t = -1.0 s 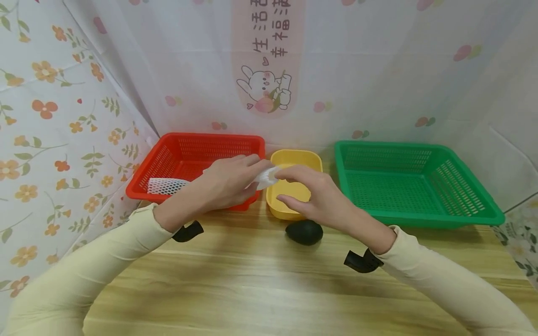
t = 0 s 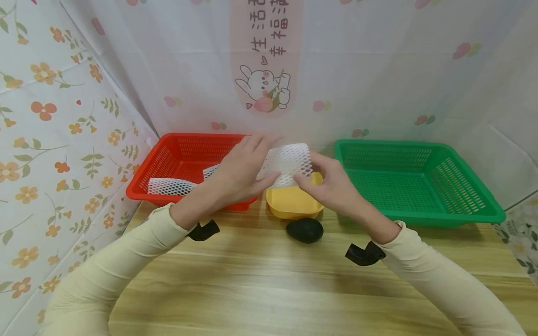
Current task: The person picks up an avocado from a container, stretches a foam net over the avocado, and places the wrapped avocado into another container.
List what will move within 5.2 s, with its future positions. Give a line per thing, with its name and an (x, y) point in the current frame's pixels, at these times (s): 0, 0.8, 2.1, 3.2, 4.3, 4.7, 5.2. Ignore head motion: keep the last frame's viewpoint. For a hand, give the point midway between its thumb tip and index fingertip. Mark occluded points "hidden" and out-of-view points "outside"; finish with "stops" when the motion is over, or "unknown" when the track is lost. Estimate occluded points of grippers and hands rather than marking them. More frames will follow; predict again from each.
white foam net sleeve: (286, 164) (296, 162) (294, 175) (288, 177) (286, 178) (283, 178) (275, 181)
left hand: (284, 159) (263, 171) (273, 192) (259, 175) (268, 178) (280, 181) (273, 177)
right hand: (295, 169) (316, 155) (306, 175) (304, 175) (300, 181) (294, 191) (288, 214)

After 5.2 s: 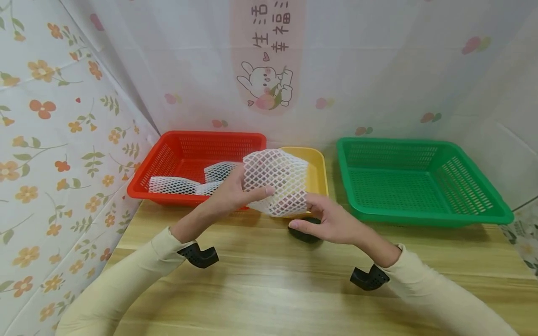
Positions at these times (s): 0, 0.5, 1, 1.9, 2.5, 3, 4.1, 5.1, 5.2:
dark green avocado: (306, 231) (306, 231) (306, 230) (310, 236) (315, 213) (319, 191) (306, 197) (283, 190) (283, 190)
left hand: (275, 177) (265, 178) (266, 181) (267, 181) (268, 180) (267, 180) (278, 184) (290, 187) (290, 187)
right hand: (290, 215) (309, 213) (310, 235) (310, 238) (316, 215) (328, 194) (316, 193) (307, 191) (307, 193)

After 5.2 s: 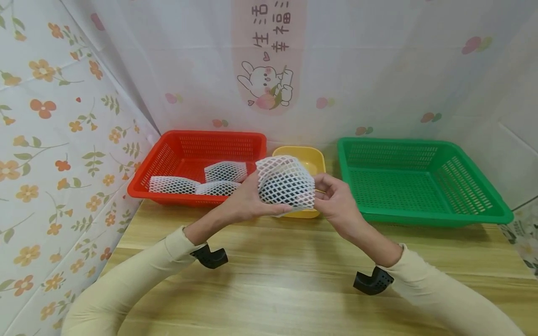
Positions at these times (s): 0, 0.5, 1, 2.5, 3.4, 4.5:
dark green avocado: (283, 189) (281, 188) (281, 187) (292, 181) (293, 182) (208, 148)
white foam net sleeve: (286, 184) (283, 182) (284, 181) (294, 179) (293, 181) (213, 147)
left hand: (290, 186) (286, 184) (287, 184) (282, 175) (295, 188) (216, 151)
right hand: (307, 193) (310, 192) (324, 175) (306, 182) (294, 185) (320, 204)

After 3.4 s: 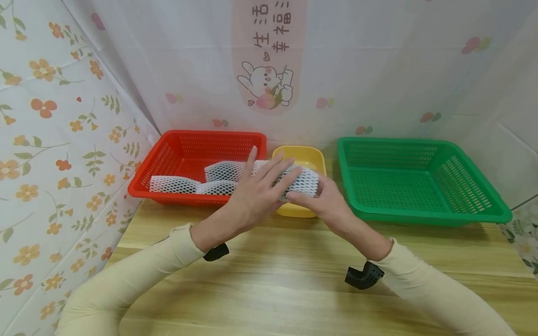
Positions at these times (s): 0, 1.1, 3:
dark green avocado: (293, 182) (208, 148) hidden
white foam net sleeve: (293, 180) (213, 147) hidden
left hand: (296, 187) (216, 151) unknown
right hand: (294, 185) (321, 203) (350, 221)

